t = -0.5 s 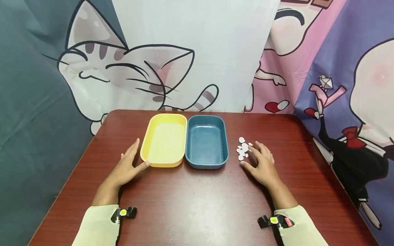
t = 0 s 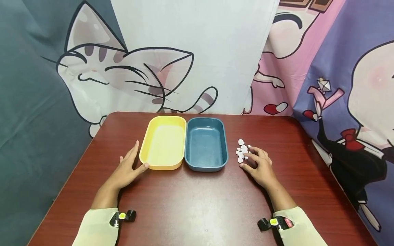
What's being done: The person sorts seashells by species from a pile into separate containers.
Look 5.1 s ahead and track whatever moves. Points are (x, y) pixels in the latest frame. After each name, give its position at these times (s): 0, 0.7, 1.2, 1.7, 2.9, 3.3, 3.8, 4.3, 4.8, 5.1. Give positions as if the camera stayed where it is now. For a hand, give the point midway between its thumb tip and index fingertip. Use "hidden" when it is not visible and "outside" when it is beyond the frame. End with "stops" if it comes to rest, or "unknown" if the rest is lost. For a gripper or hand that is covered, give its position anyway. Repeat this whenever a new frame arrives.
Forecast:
small white seashell: (240, 160) (240, 160) (240, 160) (241, 160) (222, 142) (210, 146) stops
right hand: (242, 161) (241, 164) (241, 164) (242, 164) (223, 144) (228, 141) (236, 142) (243, 149) (242, 154) (240, 156)

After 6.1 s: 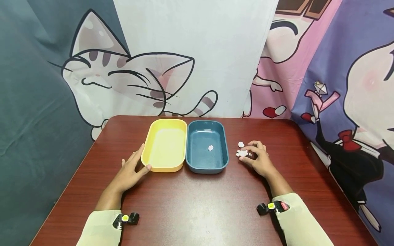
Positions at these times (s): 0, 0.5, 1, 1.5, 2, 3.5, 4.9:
white seashell: (243, 153) (240, 148) (233, 142) (224, 142) (219, 154) stops
right hand: (241, 155) (239, 149) (232, 144) (223, 144) (221, 143) (247, 147) (246, 156)

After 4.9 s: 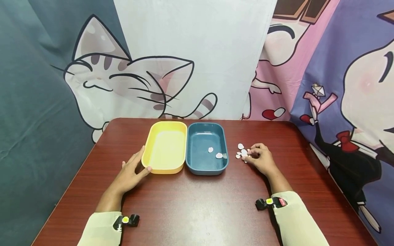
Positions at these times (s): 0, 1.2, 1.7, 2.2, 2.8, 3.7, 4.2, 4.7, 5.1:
white seashell: (244, 152) (243, 149) (235, 144) (224, 141) (217, 146) (215, 152) stops
right hand: (246, 158) (244, 149) (236, 146) (225, 143) (219, 143) (236, 142) (245, 144) (248, 147) (246, 151)

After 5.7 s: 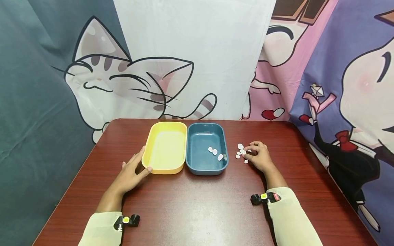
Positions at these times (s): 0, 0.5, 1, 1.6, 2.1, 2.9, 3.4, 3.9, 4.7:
white seashell: (243, 152) (243, 152) (244, 150) (242, 143) (230, 140) (213, 137) (212, 146) stops
right hand: (244, 153) (244, 154) (244, 152) (242, 145) (229, 142) (214, 137) (218, 137) (228, 138) (243, 141)

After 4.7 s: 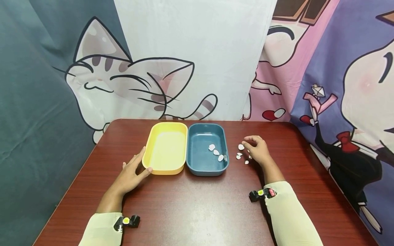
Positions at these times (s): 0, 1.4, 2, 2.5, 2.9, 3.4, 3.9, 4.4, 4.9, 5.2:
round white seashell: (241, 147) (241, 147) (241, 147) (241, 143) (237, 139) (225, 136) (216, 136) (216, 142) stops
right hand: (244, 141) (241, 147) (241, 147) (242, 143) (236, 139) (225, 137) (214, 137) (213, 138) (219, 138) (226, 137)

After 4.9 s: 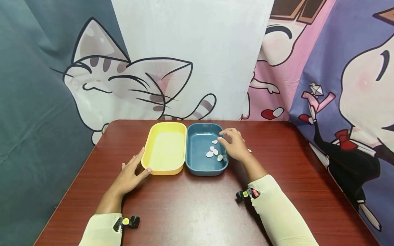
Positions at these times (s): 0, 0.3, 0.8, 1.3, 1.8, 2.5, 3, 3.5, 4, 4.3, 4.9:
right hand: (218, 137) (225, 136) (236, 136) (245, 138) (242, 147) (238, 154) (239, 154) (239, 154) (240, 154) (240, 153) (242, 148)

